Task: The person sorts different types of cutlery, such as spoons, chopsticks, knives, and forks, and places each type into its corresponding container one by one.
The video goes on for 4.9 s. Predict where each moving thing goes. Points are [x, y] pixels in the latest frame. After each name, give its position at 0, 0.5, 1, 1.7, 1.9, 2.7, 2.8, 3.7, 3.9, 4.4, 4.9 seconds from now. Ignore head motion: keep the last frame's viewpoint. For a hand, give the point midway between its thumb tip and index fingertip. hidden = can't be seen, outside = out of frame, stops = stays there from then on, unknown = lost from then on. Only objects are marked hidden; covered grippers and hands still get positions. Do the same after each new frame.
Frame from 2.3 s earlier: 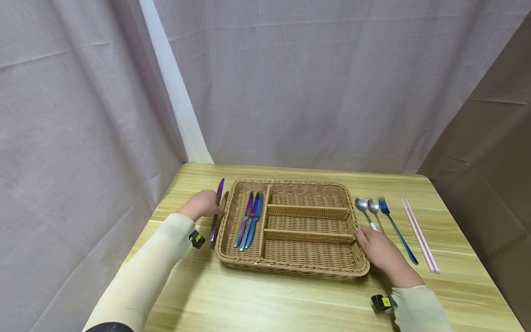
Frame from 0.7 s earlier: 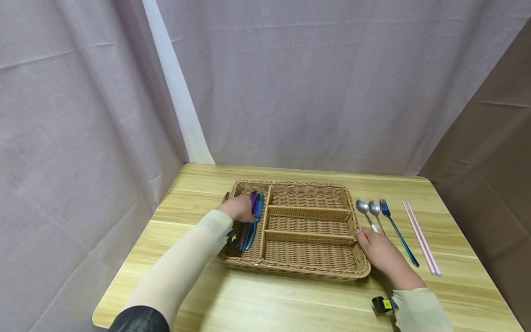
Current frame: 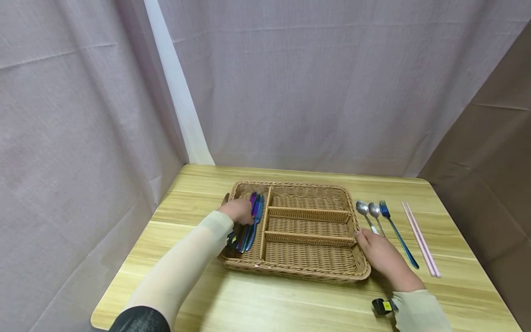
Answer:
left hand: [259, 222] [258, 222] [257, 223] [258, 220] [259, 218] [238, 199] [234, 199] [228, 223] stops

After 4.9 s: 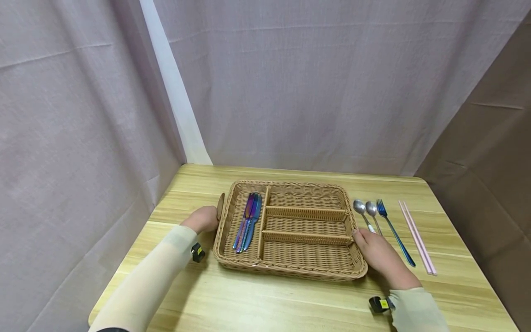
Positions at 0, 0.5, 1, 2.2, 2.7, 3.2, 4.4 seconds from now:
copper knife: [217, 219] [216, 220] [215, 215] [234, 209] [244, 218] [245, 222] [248, 222]
left hand: [226, 222] [225, 221] [225, 218] [245, 213] [255, 221] [259, 217] [262, 213]

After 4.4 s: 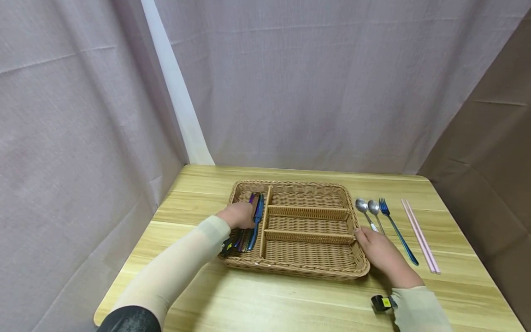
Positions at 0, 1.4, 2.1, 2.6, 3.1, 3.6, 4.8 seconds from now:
left hand: [264, 212] [243, 195] [242, 203] stops
right hand: [363, 227] [362, 227] [362, 228] [363, 227] [363, 226] [362, 229] [378, 224]

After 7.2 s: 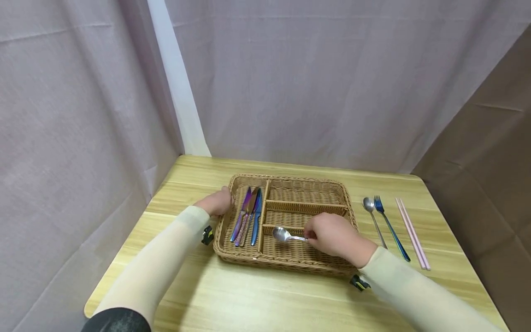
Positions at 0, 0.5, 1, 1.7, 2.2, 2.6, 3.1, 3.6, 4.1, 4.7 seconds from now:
white-handled spoon: [304, 240] [303, 251] stops
right hand: [318, 241] [316, 251] [313, 253] [313, 254] [311, 255] [318, 237] [334, 220] [364, 208] [381, 221] [384, 226]

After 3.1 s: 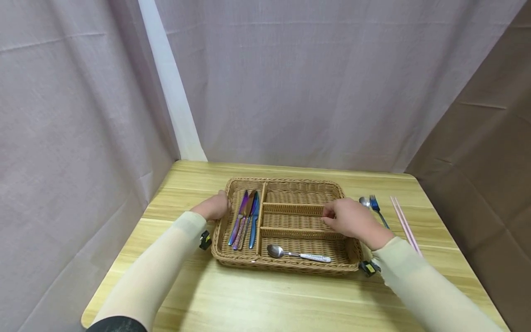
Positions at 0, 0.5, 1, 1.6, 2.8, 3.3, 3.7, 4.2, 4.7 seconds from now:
long silver spoon: [373, 225] [373, 225] [373, 224] [373, 223] [373, 225] [375, 226] [374, 214] [352, 208] [321, 221]
right hand: [331, 219] [360, 207] [376, 220] [380, 225] [384, 230] [383, 227] [384, 217] [360, 211] [334, 225]

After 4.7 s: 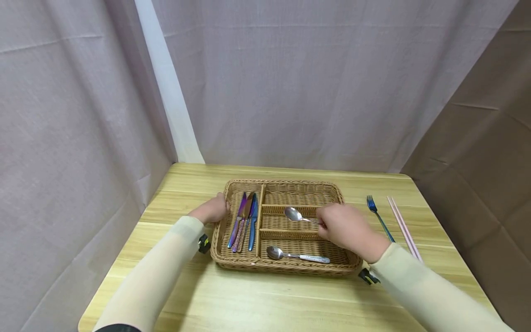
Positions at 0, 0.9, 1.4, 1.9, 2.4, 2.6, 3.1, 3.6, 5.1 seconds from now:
long silver spoon: [321, 222] [304, 247] [302, 251] stops
right hand: [334, 226] [315, 247] [313, 251] [312, 252] [315, 250] [317, 247] [323, 243] [347, 219] [391, 222]

